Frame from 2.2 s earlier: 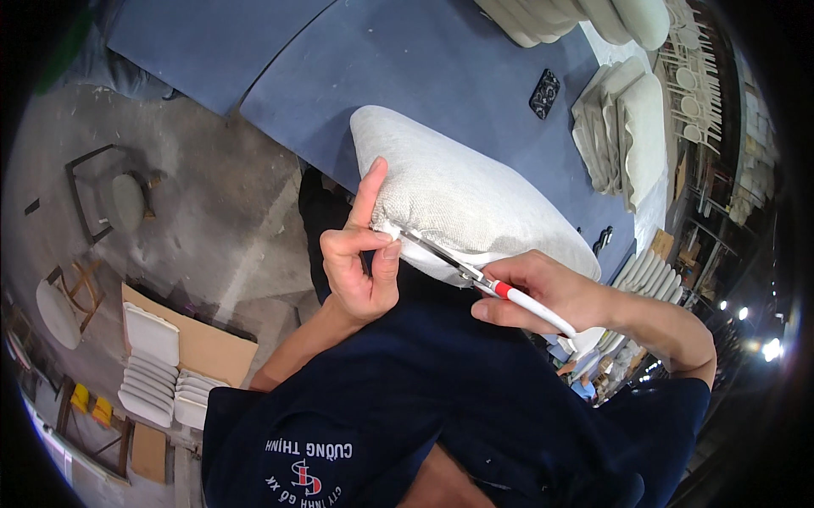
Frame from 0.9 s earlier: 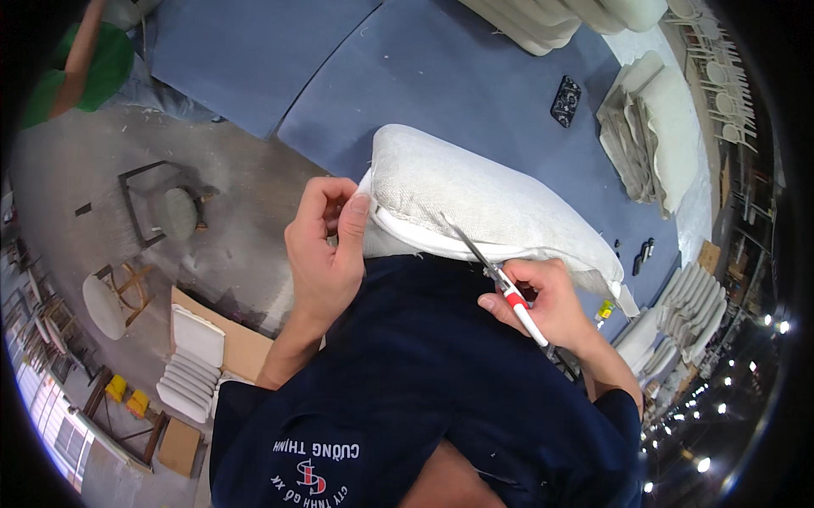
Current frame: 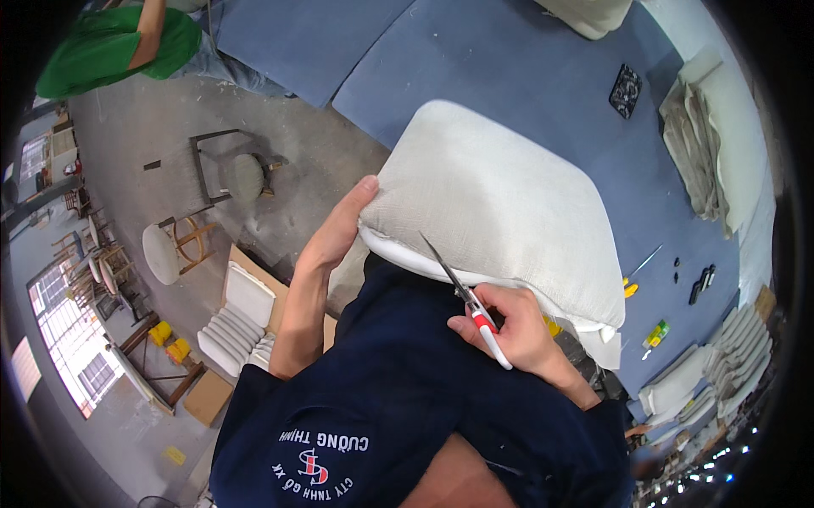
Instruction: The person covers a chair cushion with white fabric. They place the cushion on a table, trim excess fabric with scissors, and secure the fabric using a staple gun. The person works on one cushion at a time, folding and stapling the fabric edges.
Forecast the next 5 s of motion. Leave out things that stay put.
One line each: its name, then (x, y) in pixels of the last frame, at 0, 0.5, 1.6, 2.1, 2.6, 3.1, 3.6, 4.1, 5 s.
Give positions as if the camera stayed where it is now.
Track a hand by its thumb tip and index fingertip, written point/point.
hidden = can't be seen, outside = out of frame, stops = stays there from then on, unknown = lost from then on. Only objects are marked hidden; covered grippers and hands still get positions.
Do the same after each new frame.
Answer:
white fabric-covered chair cushion: (499, 213) (484, 180) (484, 194) stops
red and white scissors: (469, 301) (516, 241) (398, 253) (400, 249) (400, 247) (399, 248) (398, 250) (400, 246) (398, 267)
left hand: (370, 181)/(386, 179) (357, 177)/(354, 181) (386, 205)/(385, 201) (384, 213)/(388, 209) (383, 211)/(382, 207) (391, 207)/(392, 206) (391, 206)/(392, 206) (389, 207)/(391, 207) (384, 216)/(392, 203)
right hand: (455, 323)/(476, 315) (501, 235)/(500, 236) (385, 254)/(396, 267) (387, 251)/(394, 266) (387, 250)/(394, 264) (386, 251)/(394, 266) (385, 253)/(394, 270) (387, 249)/(402, 261) (387, 271)/(393, 286)

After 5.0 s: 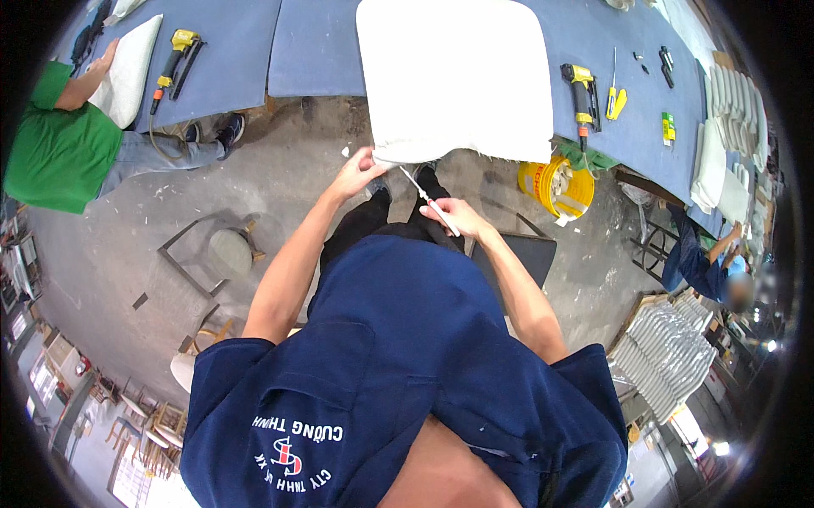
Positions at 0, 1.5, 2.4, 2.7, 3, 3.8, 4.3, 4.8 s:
red and white scissors: (426, 198) (391, 198) (404, 177) (413, 182) (458, 178) (523, 204) (503, 200) (492, 183)
left hand: (381, 166)/(379, 152) (368, 175)/(364, 179) (370, 151)/(364, 154) (353, 164)/(350, 155) (391, 154)/(372, 125) (532, 159)/(506, 174) (502, 151)/(487, 159) (504, 156)/(487, 161)
right hand: (419, 207)/(434, 222) (383, 192)/(388, 215) (394, 179)/(412, 197) (407, 195)/(427, 201) (445, 187)/(463, 194) (516, 197)/(506, 210) (509, 199)/(483, 210) (491, 177)/(478, 194)

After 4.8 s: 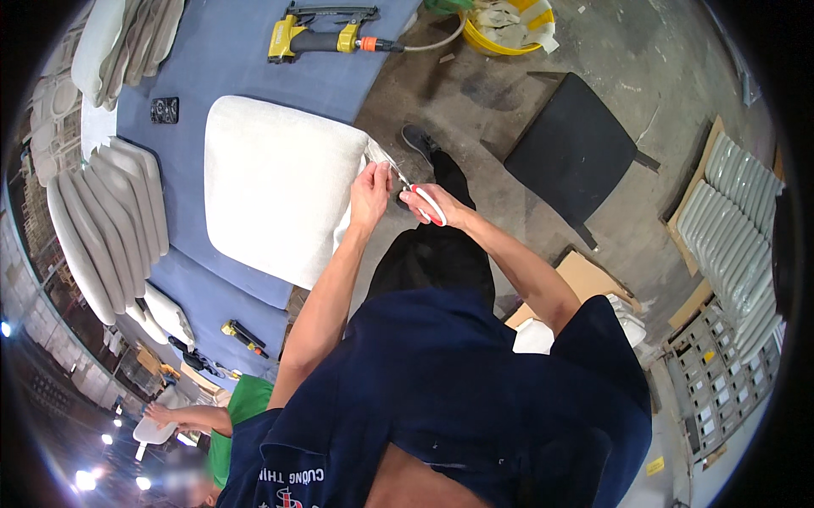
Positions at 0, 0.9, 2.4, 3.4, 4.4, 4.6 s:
white fabric-covered chair cushion: (282, 185) (282, 185) (282, 185) (282, 185) (204, 179) (189, 148)
red and white scissors: (412, 189) (444, 181) (430, 133) (424, 135) (186, 72) (125, 74)
left hand: (385, 163)/(387, 183) (391, 188)/(391, 198) (389, 167)/(400, 165) (454, 165)/(462, 164) (207, 287)/(209, 272) (196, 334)/(187, 341)
right hand: (400, 195)/(417, 210) (440, 197)/(464, 199) (436, 150)/(446, 124) (439, 147)/(444, 122) (158, 96)/(172, 77) (120, 106)/(132, 86)

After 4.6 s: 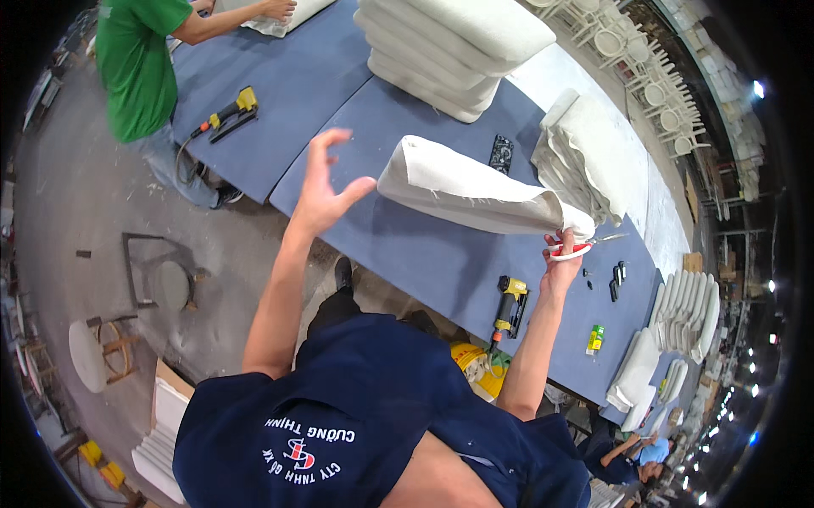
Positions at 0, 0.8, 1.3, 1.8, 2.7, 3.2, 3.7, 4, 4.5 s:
white fabric-covered chair cushion: (478, 193) (476, 214) (525, 233) (529, 235) stops
red and white scissors: (579, 246) (521, 185) (509, 384) (503, 379) (503, 388) (503, 387) (501, 386) (507, 384) (507, 382)
left hand: (376, 181)/(357, 143) (460, 335)/(494, 294) (514, 305)/(540, 336) (528, 315)/(550, 328) stops
right hand: (568, 230)/(566, 229) (524, 186)/(521, 185) (517, 374)/(523, 386) (508, 382)/(521, 393) (507, 388)/(520, 405) (509, 397)/(518, 409) (507, 397)/(513, 408) (513, 387)/(516, 407) (514, 388)/(519, 403)

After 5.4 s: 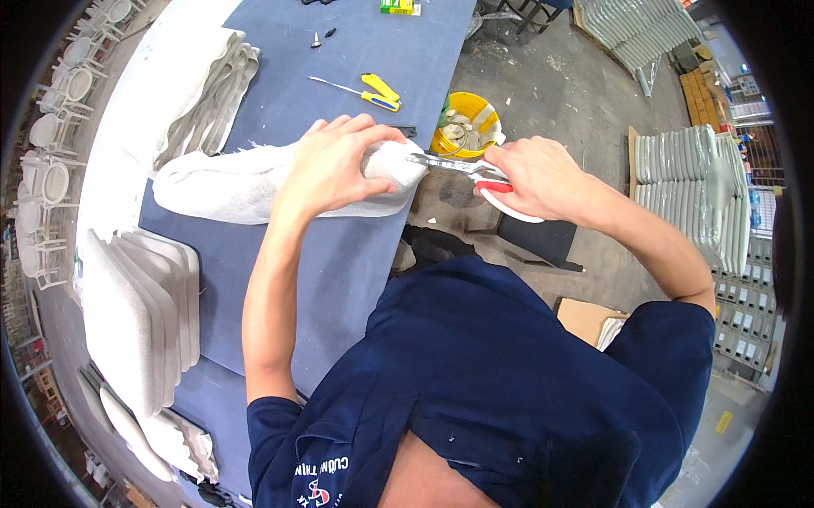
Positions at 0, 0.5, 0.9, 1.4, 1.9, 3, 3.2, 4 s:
white fabric-covered chair cushion: (280, 182) (273, 184) (271, 182) (278, 238) (251, 242) (265, 163) (263, 164) (268, 155)
red and white scissors: (476, 170) (465, 169) (483, 172) (378, 126) (356, 114) stops
left hand: (385, 186)/(395, 142) (384, 184)/(391, 125) (415, 164)/(393, 131) (246, 216)/(193, 261) (255, 262)/(198, 208) (262, 139)/(258, 121) (257, 144)/(244, 134) (274, 137)/(260, 145)
right hand: (487, 187)/(504, 171) (468, 184)/(492, 176) (484, 163)/(470, 190) (381, 139)/(376, 123) (324, 252)/(288, 210) (269, 136)/(260, 117) (268, 134)/(259, 122) (273, 127)/(267, 129)

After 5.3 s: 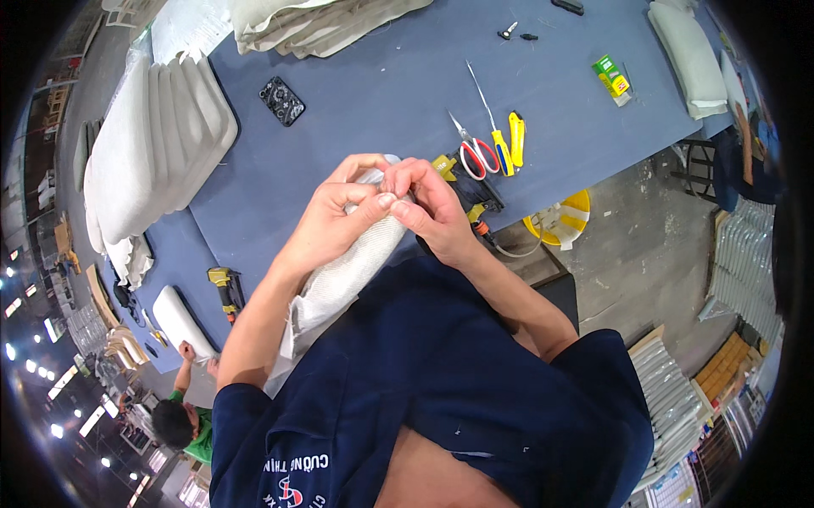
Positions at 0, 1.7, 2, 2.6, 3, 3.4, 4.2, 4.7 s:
white fabric-covered chair cushion: (343, 267) (371, 244) (369, 245) (371, 244) (367, 244) (373, 246) (335, 285) (286, 281)
yellow and black staple gun: (467, 190) (497, 261) (484, 272) (478, 273) (479, 270) (536, 218) (508, 218) (508, 218)
left hand: (389, 199)/(386, 206) (469, 234)/(462, 233) (466, 234)/(456, 233) (467, 234)/(459, 231) (468, 234)/(461, 232) (361, 241)/(351, 223) (276, 356)/(275, 317) (303, 300)/(258, 288)
right hand: (392, 206)/(395, 191) (497, 270)/(499, 247) (483, 283)/(486, 259) (475, 284)/(482, 261) (473, 280)/(483, 262) (521, 225)/(534, 206) (436, 146)/(419, 112) (295, 309)/(253, 254)

